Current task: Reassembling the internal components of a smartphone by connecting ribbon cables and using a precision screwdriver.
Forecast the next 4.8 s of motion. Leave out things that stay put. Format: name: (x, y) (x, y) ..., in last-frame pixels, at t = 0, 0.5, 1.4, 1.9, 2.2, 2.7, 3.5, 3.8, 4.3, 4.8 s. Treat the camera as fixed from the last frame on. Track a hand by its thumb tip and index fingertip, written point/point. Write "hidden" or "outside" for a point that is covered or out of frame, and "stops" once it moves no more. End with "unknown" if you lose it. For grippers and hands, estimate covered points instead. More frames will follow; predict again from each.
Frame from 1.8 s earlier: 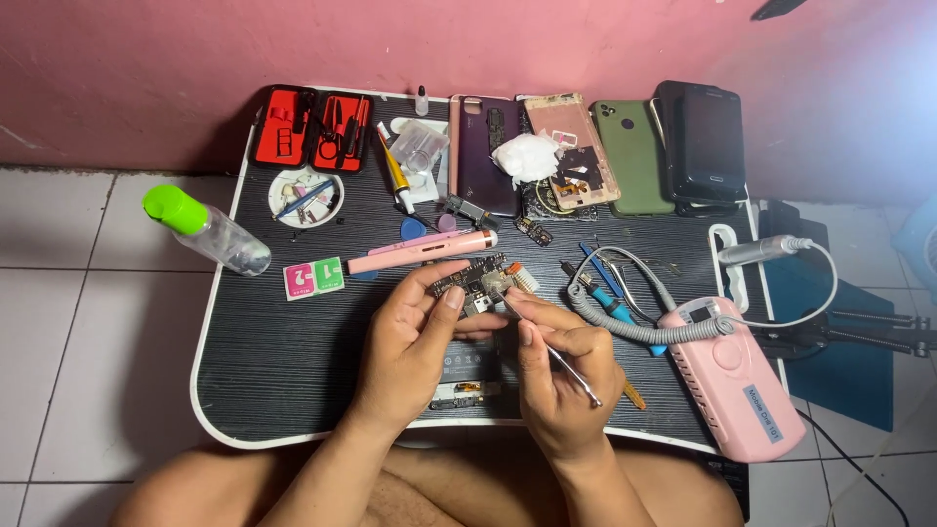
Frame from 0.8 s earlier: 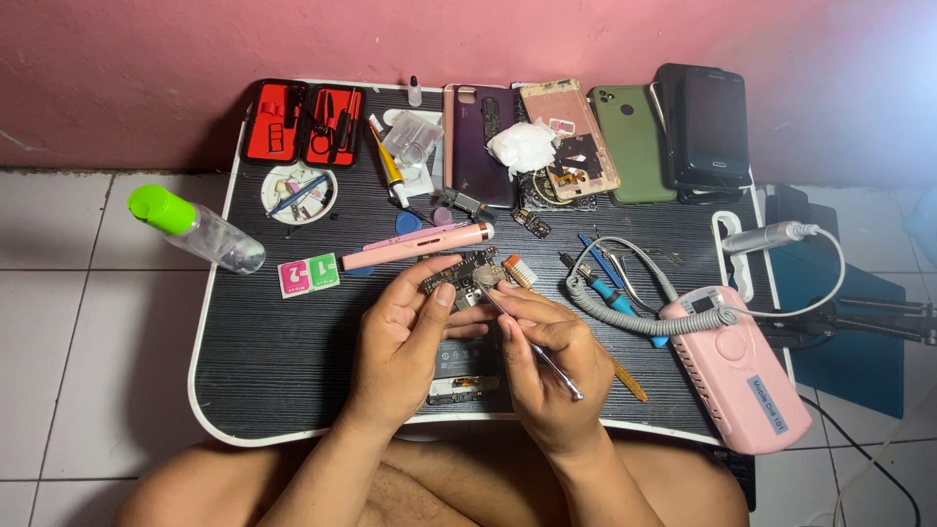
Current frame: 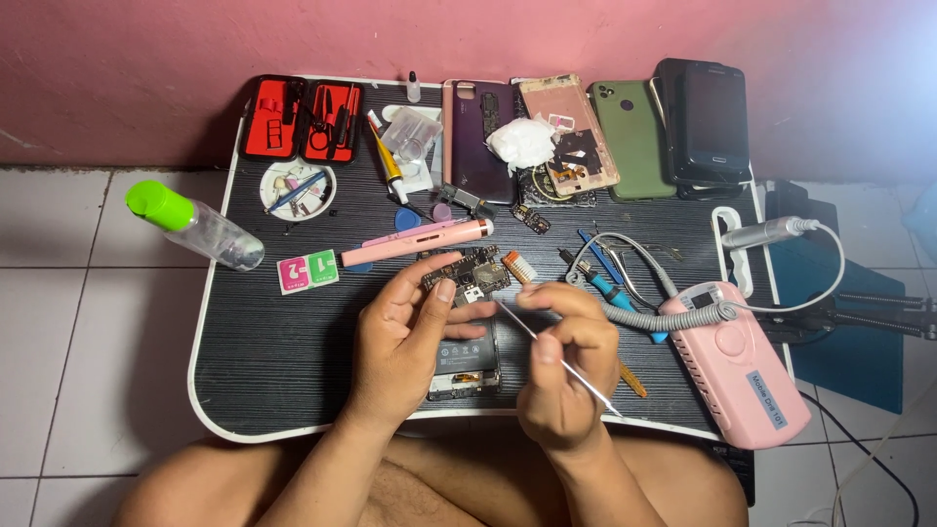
phone motherboard: (468, 274) (461, 270) (424, 251) (423, 259) (435, 262) (463, 261) stops
thin metal tool: (558, 359) (598, 342) (483, 356) stops
blue plastic pry tool: (599, 256) (599, 256) (599, 256) (555, 270) (523, 280) (459, 299) (449, 292) hidden hidden hidden
left hand: (447, 286)/(456, 259) (429, 277)/(444, 241) (427, 285)/(415, 234) (437, 288)/(419, 241) (454, 301)/(429, 237) (464, 305)/(436, 239) (446, 301)/(432, 256) (448, 299)/(436, 252) stops
right hand: (550, 339)/(550, 341) (615, 335)/(542, 308) (560, 307)/(573, 307) (588, 241)/(596, 234) (569, 211)/(583, 200) (485, 309)/(478, 305) (468, 299)/(470, 299) (468, 303)/(471, 302) (466, 306)/(467, 303) (468, 316)/(472, 312)

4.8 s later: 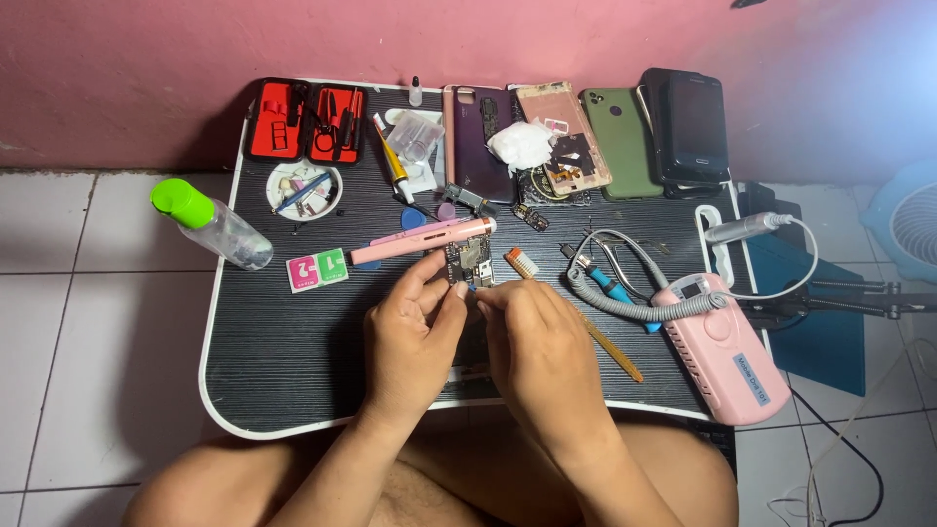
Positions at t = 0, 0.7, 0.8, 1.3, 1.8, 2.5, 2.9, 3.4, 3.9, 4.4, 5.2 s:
phone motherboard: (470, 263) (462, 263) (465, 262) (478, 261) (486, 265) (480, 267) (482, 266) (484, 296) (484, 313) (496, 321) hidden
small black camera module: hidden hidden hidden hidden hidden hidden hidden hidden (512, 299) (521, 307) (529, 308)
left hand: (462, 289)/(449, 252) (456, 289)/(436, 241) (463, 296)/(442, 238) (471, 316)/(454, 247) (473, 319)/(465, 251) (467, 310)/(452, 243) (467, 307)/(453, 240) (455, 296)/(473, 267) (504, 315)/(505, 291) (509, 319)/(521, 299) (522, 313)/(530, 311)
right hand: (484, 309)/(487, 306) (547, 333)/(544, 315) (539, 328)/(542, 313) (484, 289)/(491, 276) (492, 283)/(497, 264) (486, 292)/(490, 288) (491, 290)/(492, 287) (519, 287)/(517, 288) (525, 306)/(527, 309) (547, 321)/(544, 325) (538, 313)/(538, 323)

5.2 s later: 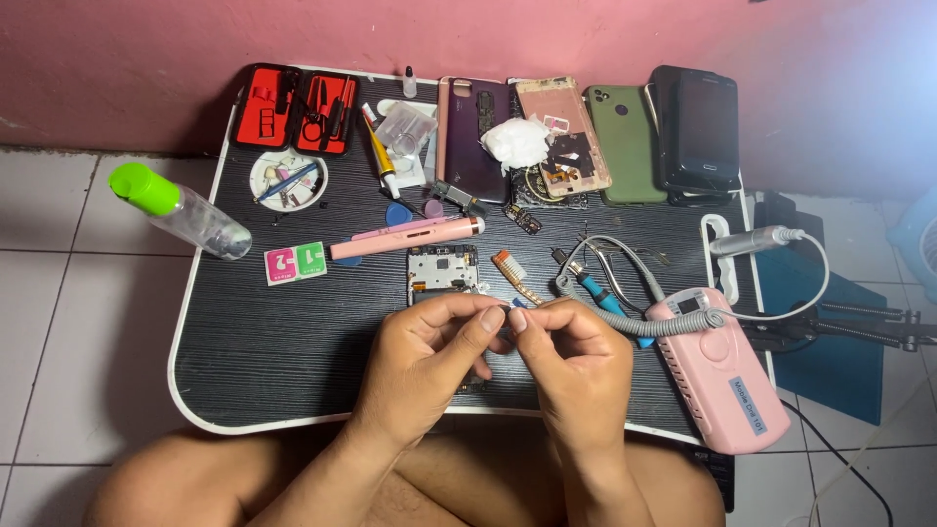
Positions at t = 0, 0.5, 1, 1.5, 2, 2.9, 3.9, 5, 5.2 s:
phone motherboard: hidden hidden (471, 324) (465, 343) (474, 321) (468, 301) (478, 304) stops
left hand: (496, 316)/(508, 314) (483, 310)/(503, 310) (498, 339)/(496, 290) (506, 345)/(509, 306) (494, 347)/(463, 288) (424, 277)/(471, 256) (455, 314)/(466, 270) (468, 323)/(466, 274) (469, 325)/(470, 276)
right hand: (515, 317)/(515, 328) (519, 320)/(518, 334) (516, 324)/(517, 339) (522, 329)/(522, 350) (558, 304)/(552, 318) (513, 314)/(511, 323) (494, 316)/(491, 320) stops

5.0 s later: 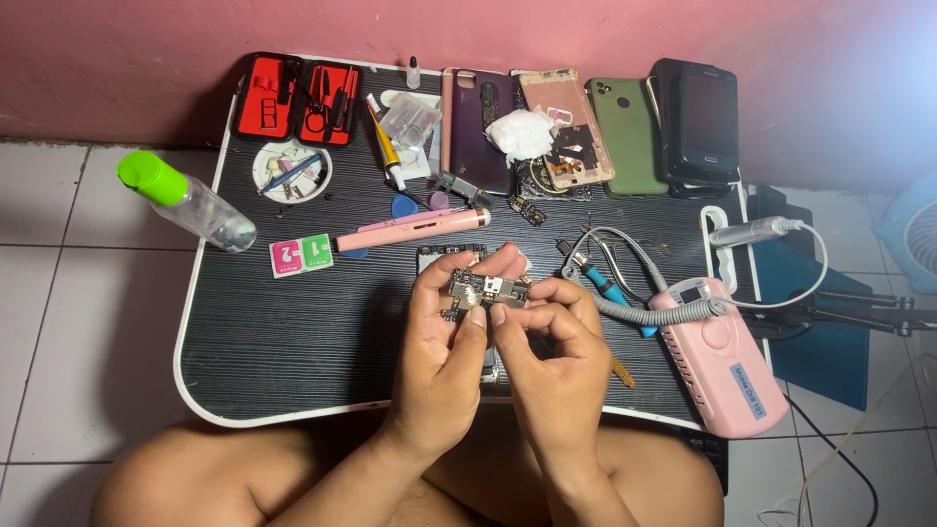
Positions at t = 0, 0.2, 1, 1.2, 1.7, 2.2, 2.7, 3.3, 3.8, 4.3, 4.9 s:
left hand: (479, 312)/(478, 263) (480, 314)/(482, 265) (470, 309)/(462, 260) (463, 301)/(462, 264) (472, 309)/(477, 275) (473, 305)/(479, 271) (476, 311)/(480, 278) (457, 300)/(459, 256) (481, 322)/(470, 263) (480, 310)/(456, 287) (483, 314)/(459, 280)
right hand: (498, 313)/(499, 311) (500, 312)/(500, 311) (522, 308)/(537, 294) (507, 311)/(520, 285) (505, 313)/(520, 295) (510, 320)/(522, 297) (513, 316)/(522, 298) (514, 312)/(521, 270) (516, 307)/(522, 305) (506, 316)/(512, 317) (506, 315)/(507, 304)

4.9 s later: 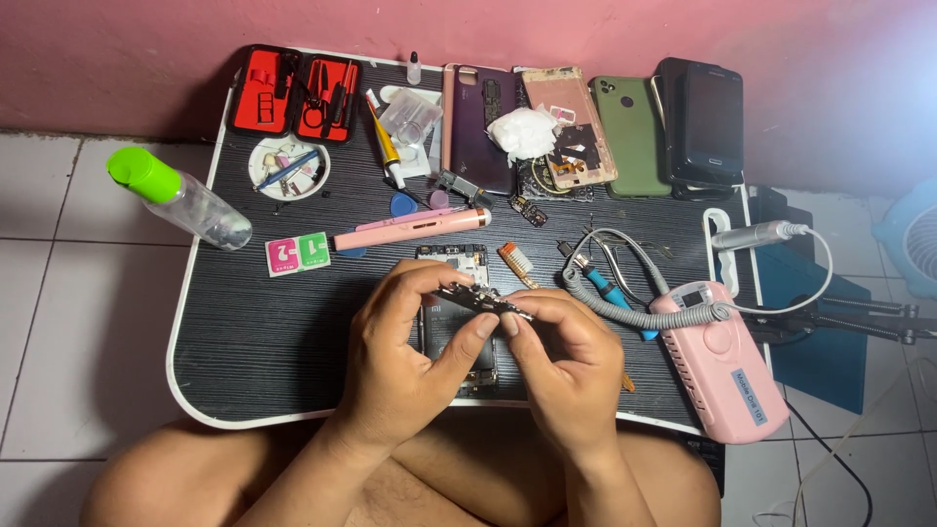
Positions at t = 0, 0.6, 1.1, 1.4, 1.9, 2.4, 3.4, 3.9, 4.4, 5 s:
left hand: (486, 317)/(462, 283) (480, 317)/(483, 263) (476, 312)/(475, 247) (465, 313)/(464, 268) (475, 308)/(464, 295) (445, 301)/(459, 260) (439, 288)/(446, 264) (448, 292)/(455, 268) stops
right hand: (509, 317)/(510, 306) (498, 331)/(504, 319) (506, 319)/(502, 303) (511, 312)/(522, 292) (510, 316)/(526, 301) (494, 357)/(485, 353) (435, 338)/(476, 302) (443, 340)/(479, 301) (445, 342)/(478, 307) (440, 345)/(489, 279)

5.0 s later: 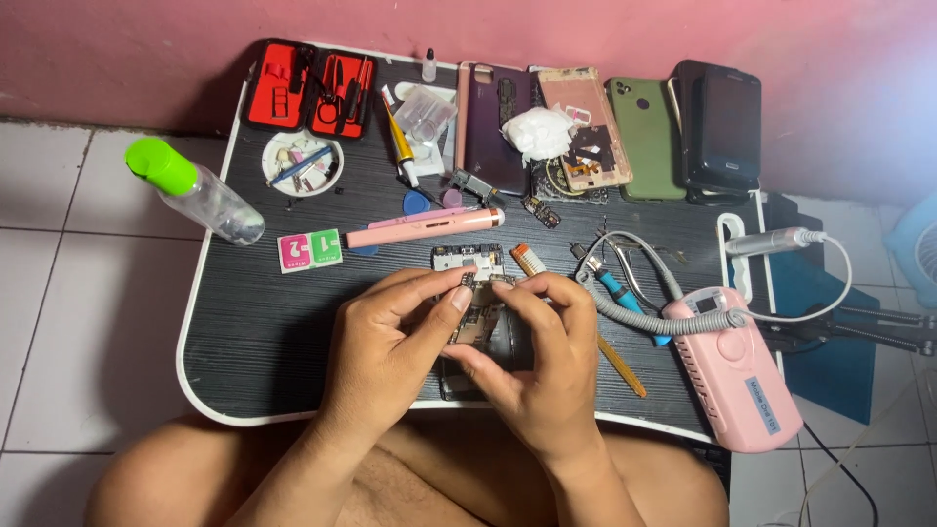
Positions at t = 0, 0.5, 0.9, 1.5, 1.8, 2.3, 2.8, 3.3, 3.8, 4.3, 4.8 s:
phone motherboard: (480, 309) (544, 312) (527, 317) (509, 369) (488, 366) (468, 360) (489, 369) (535, 343) (522, 252) (535, 265) (519, 279)
open phone chassis with battery: (474, 315) (474, 315) (474, 315) (474, 315) (474, 315) (474, 315) (478, 318) (464, 336) (464, 339) (492, 334) (497, 343)
left hand: (463, 294)/(468, 272) (433, 292)/(450, 275) (436, 299)/(439, 279) (440, 310)/(437, 282) (449, 316)/(446, 276) (407, 313)/(440, 266) (436, 296)/(435, 253) (394, 281)/(473, 244) (447, 319)/(455, 227) (488, 346)/(496, 233) (487, 344)/(498, 239)
right hand: (451, 351)/(503, 285) (505, 350)/(571, 284) (491, 346)/(547, 303) (471, 396)/(543, 341) (457, 397)/(518, 334) (438, 387)/(510, 338) (464, 399)/(520, 333) (491, 373)/(559, 316) (559, 253)/(551, 256) (573, 274)/(581, 243) (544, 290)/(559, 264)

